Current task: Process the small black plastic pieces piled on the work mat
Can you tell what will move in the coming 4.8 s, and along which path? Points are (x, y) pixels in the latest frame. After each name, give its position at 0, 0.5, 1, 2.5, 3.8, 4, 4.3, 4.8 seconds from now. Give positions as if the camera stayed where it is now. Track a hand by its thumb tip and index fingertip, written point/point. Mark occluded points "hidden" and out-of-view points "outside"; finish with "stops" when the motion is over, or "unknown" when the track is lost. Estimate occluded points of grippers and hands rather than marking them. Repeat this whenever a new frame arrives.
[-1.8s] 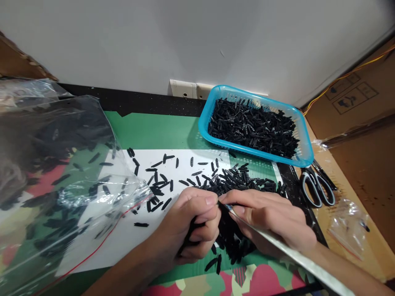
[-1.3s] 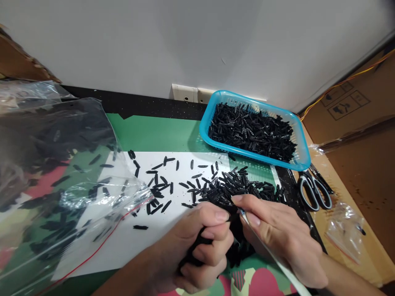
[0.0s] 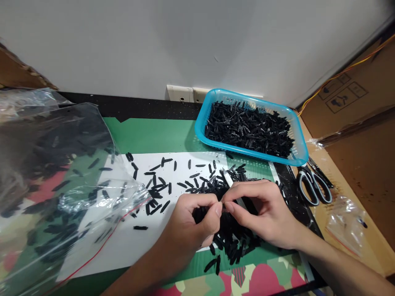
handful of black plastic pieces: (199, 215) (198, 214) (201, 221) (197, 221) (195, 223) (195, 220) (201, 226) (210, 185)
small black plastic piece: (222, 205) (220, 204) (224, 211) (221, 200) (218, 200) (226, 182) hidden hidden
left hand: (227, 203)/(204, 229) (220, 198)/(203, 230) (228, 209)/(207, 237) (221, 196)/(207, 226) (216, 191)/(205, 222) (217, 191)/(207, 218) (228, 197)/(215, 228) (227, 165)/(223, 177)
right hand: (226, 205)/(223, 215) (229, 209)/(219, 213) (227, 216)/(223, 232) (226, 203)/(221, 202) (225, 202)/(218, 201) (235, 185)/(227, 187) (262, 146)/(256, 138) (223, 195)/(217, 190)

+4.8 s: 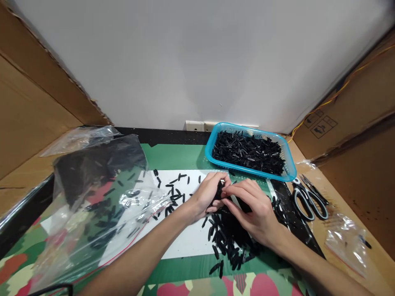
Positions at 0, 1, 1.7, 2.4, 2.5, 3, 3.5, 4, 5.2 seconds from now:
handful of black plastic pieces: (217, 193) (198, 191) (200, 192) (199, 194) (199, 194) (202, 192) (201, 191) (199, 193) (197, 189)
small black plastic piece: hidden (209, 176) (212, 178) (212, 180) (212, 180) (216, 182) (215, 181) (211, 187) (212, 182)
left hand: (230, 178)/(227, 187) (207, 168)/(207, 187) (212, 177)/(206, 195) (211, 178)/(207, 196) (212, 179)/(208, 196) (217, 183)/(210, 199) (216, 182)/(210, 197) (205, 172)/(209, 190) (211, 174)/(209, 192)
right hand: (226, 200)/(222, 194) (210, 173)/(212, 178) (217, 179)/(215, 174) (213, 184)/(214, 179) (213, 184)/(215, 180) (214, 182)/(218, 180) (217, 179)/(216, 180) (213, 188)/(213, 191) (213, 184)/(214, 184)

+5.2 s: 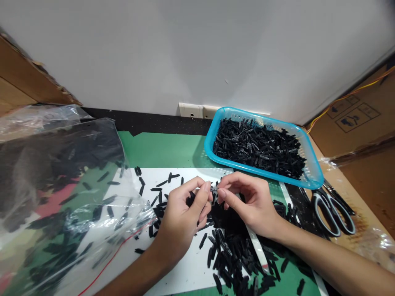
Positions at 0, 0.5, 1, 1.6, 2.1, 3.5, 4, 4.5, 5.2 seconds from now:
handful of black plastic pieces: (193, 201) (194, 203) (191, 204) (198, 211) (199, 211) (198, 205) (196, 202) (201, 214) (202, 220)
small black plastic piece: hidden hidden hidden hidden (210, 200) (217, 197) (215, 191) hidden hidden
left hand: (213, 181)/(209, 203) (215, 187)/(213, 204) (212, 180)/(208, 207) (202, 177)/(218, 195) (206, 180)/(217, 183) (218, 189)/(209, 213) (216, 186)/(206, 210) (208, 182)/(209, 209) (212, 186)/(213, 214)
right hand: (216, 194)/(217, 193) (216, 196)/(216, 197) (218, 191)/(214, 196) (236, 166)/(229, 157) (213, 197)/(214, 203) (218, 195)/(218, 192) (216, 197)/(215, 191) (243, 156)/(235, 151) (207, 211)/(206, 211)

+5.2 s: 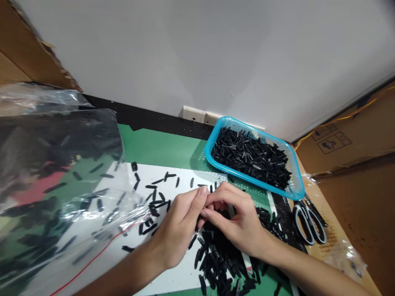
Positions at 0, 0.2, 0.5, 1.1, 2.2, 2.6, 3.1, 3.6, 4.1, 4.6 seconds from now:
handful of black plastic pieces: (199, 219) (201, 213) (197, 214) (193, 202) (193, 201) (191, 201) (190, 206) (195, 218) (198, 217) (191, 204)
small black plastic piece: hidden (210, 200) (212, 196) (214, 193) (215, 195) (215, 193) (209, 200) hidden hidden hidden
small black plastic piece: hidden hidden hidden hidden hidden hidden hidden hidden (207, 211) (213, 190)
left hand: (211, 187)/(209, 215) (211, 185)/(209, 212) (212, 186)/(208, 212) (216, 189)/(207, 208) (214, 190)/(206, 208) (212, 187)/(206, 207) (209, 185)/(205, 207) (207, 191)/(210, 175) (219, 212)/(217, 184) (213, 188)/(209, 198)
right hand: (204, 210)/(203, 210) (209, 204)/(207, 202) (213, 198)/(214, 197) (214, 196)/(213, 202) (209, 201)/(213, 204) (214, 199)/(214, 198) (214, 207)/(211, 212) (229, 182)/(220, 180) (209, 210)/(207, 216) (218, 188)/(217, 192)

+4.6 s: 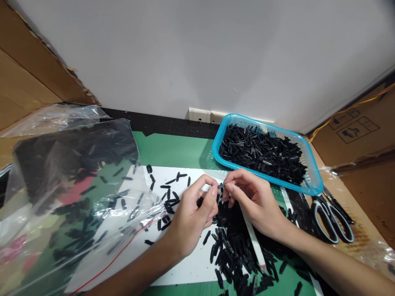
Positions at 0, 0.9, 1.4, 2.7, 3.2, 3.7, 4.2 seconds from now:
handful of black plastic pieces: (201, 201) (205, 204) (204, 203) (214, 214) (204, 210) (203, 205) (204, 203)
left hand: (220, 186)/(218, 195) (225, 189)/(223, 204) (223, 187)/(218, 204) (223, 215)/(228, 193) (222, 188)/(223, 204) (224, 191)/(222, 201) (222, 189)/(217, 203)
right hand: (225, 185)/(225, 189) (225, 187)/(226, 194) (225, 189)/(225, 194) (220, 214)/(218, 222) (228, 184)/(229, 192) (224, 187)/(227, 198) (223, 192)/(223, 199)

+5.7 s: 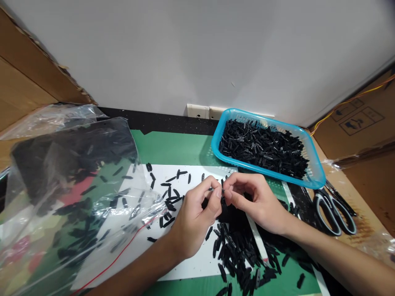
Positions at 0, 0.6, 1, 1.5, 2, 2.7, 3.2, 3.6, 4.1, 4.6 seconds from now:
handful of black plastic pieces: (206, 202) (207, 203) (206, 203) (205, 204) (207, 208) (210, 214) (205, 210) (201, 200) stops
small black plastic piece: (222, 189) (224, 192) (225, 192) (223, 191) (240, 170) hidden hidden hidden hidden hidden
left hand: (222, 187)/(218, 203) (224, 189)/(221, 205) (224, 188)/(219, 205) (222, 189)/(220, 205) (219, 184)/(222, 198) (208, 181)/(224, 182) (220, 180)/(218, 196) (224, 185)/(218, 199) stops
right hand: (217, 195)/(225, 200) (222, 191)/(228, 202) (223, 187)/(227, 202) (222, 196)/(226, 201) (242, 174)/(240, 177) (214, 215)/(208, 210) (222, 188)/(224, 189) (222, 188)/(224, 187) (220, 198)/(225, 188) (232, 185)/(232, 185)

